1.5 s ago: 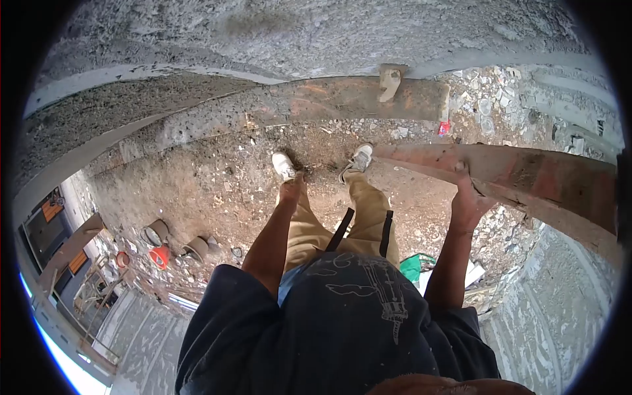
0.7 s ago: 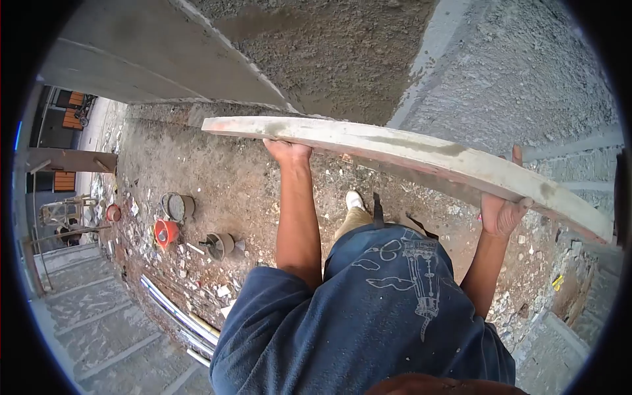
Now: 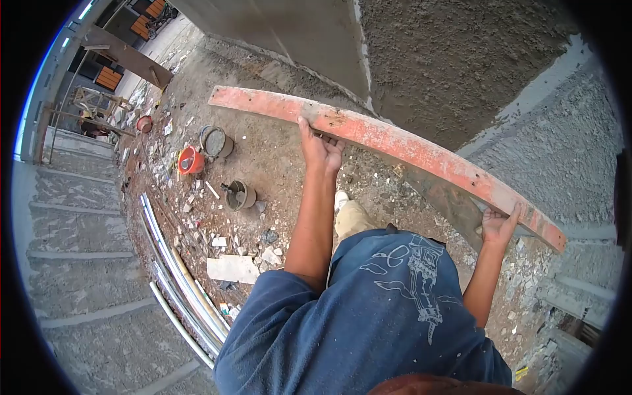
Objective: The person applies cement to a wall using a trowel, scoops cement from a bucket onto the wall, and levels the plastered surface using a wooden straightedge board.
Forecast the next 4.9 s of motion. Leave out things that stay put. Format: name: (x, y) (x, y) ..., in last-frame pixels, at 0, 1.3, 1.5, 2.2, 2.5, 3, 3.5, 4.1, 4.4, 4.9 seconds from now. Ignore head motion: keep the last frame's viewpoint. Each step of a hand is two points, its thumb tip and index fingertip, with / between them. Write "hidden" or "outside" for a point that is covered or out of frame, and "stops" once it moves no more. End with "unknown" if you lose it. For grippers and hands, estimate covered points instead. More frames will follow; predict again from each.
long red-and-white wooden straightedge board: (395, 142) (403, 59) (400, 67) (400, 125) (399, 136) (407, 139) (403, 131) (401, 117) (404, 113) (394, 137)
left hand: (298, 119)/(321, 112) (337, 22)/(355, 25) (316, 30)/(336, 34) (348, 89)/(359, 92) (356, 103)/(364, 106) (371, 119)/(366, 115) (359, 100)/(364, 106) (361, 89)/(370, 94) (363, 80)/(367, 83) (357, 105)/(358, 110)
right hand: (521, 202)/(510, 196) (506, 139)/(499, 134) (505, 138)/(499, 131) (459, 166)/(455, 162) (444, 168)/(439, 167) (441, 165)/(438, 164) (445, 163)/(443, 162) (457, 158)/(456, 159) (456, 156)/(456, 155) (433, 167)/(433, 169)

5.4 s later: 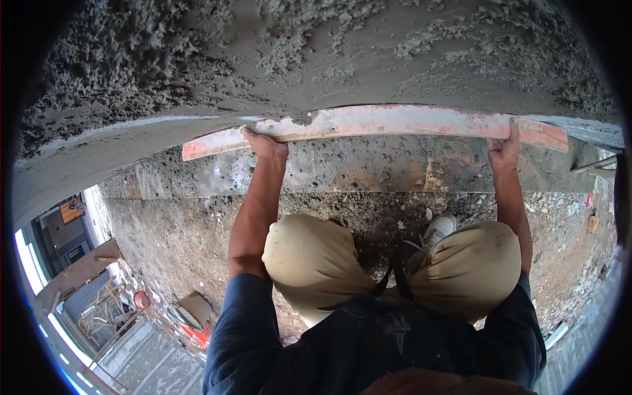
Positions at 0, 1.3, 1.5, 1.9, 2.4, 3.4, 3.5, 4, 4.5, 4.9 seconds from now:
long red-and-white wooden straightedge board: (375, 120) (456, 117) (465, 119) (450, 118) (497, 129) (524, 140) (521, 145) (429, 140) (419, 106) (372, 101)
left hand: (243, 125)/(259, 109) (206, 122)/(231, 106) (208, 116)/(234, 101) (198, 127)/(220, 115) (193, 122)/(219, 110) (201, 118)/(231, 101) (193, 130)/(221, 116) (218, 155)/(235, 149) (208, 126)/(230, 113) (166, 158)/(187, 130)
right hand: (512, 120)/(505, 117) (569, 129)/(559, 122) (588, 131)/(577, 122) (580, 138)/(570, 138) (604, 150)/(601, 148) unknown

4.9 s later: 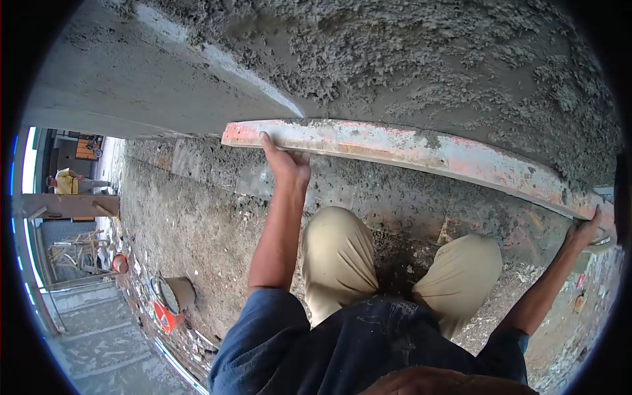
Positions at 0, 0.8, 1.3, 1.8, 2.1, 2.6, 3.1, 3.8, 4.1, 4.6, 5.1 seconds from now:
long red-and-white wooden straightedge board: (430, 153) (442, 145) (544, 184) (532, 178) (550, 184) (565, 177) (590, 182) (458, 191) (429, 134) (441, 135) hidden
left hand: (264, 135)/(284, 124) (280, 116)/(292, 111) (255, 117)/(248, 110) (252, 122)/(244, 112) (240, 113)/(240, 103) (263, 118)/(246, 99) (263, 94)/(267, 83) (270, 154)/(281, 161) (247, 116)/(260, 107) (221, 107)/(244, 95) (104, 53)/(153, 31)
right hand: (594, 210)/(594, 204) (613, 214)/(609, 204) unknown

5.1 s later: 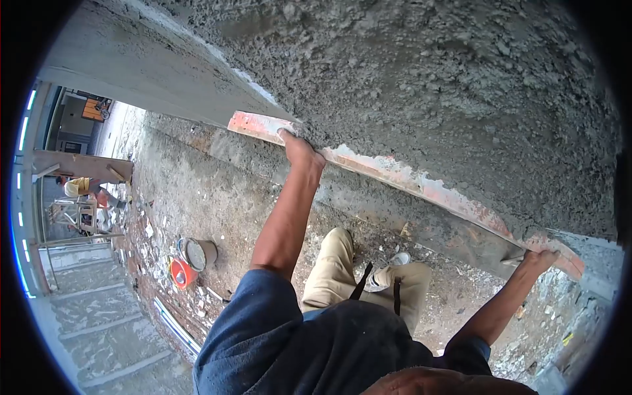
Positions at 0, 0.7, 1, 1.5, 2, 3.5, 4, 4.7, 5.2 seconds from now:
long red-and-white wooden straightedge board: (415, 184) (485, 151) (585, 102) (448, 226) (428, 208) (592, 277) (453, 202) (561, 270) (479, 203)
left hand: (282, 129)/(298, 120) (198, 60)/(234, 31) (99, 44)/(136, 11) (261, 154)/(277, 152) (293, 152)/(311, 147) (277, 100)/(327, 71) (206, 117)/(234, 105) (208, 111)/(221, 101) (243, 119)/(282, 116)

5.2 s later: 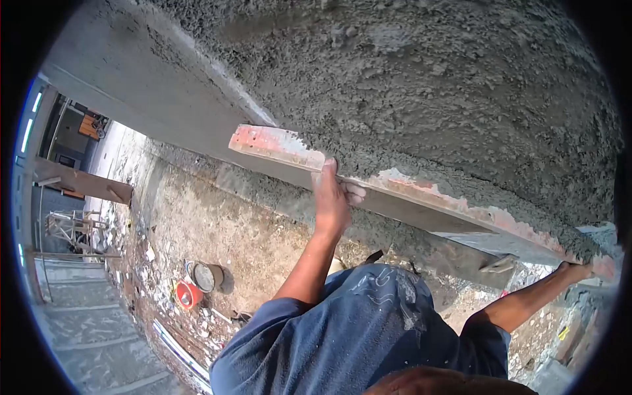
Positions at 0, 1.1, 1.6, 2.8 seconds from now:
long red-and-white wooden straightedge board: (430, 197) (443, 186) (435, 173) (395, 213)
left hand: (326, 161)/(336, 160) (370, 147)/(376, 165) (320, 147)/(342, 150) (314, 181)/(322, 177)
right hand: (593, 253)/(592, 243) (592, 258)/(591, 251) (577, 251)/(575, 243) (489, 243)/(489, 237)

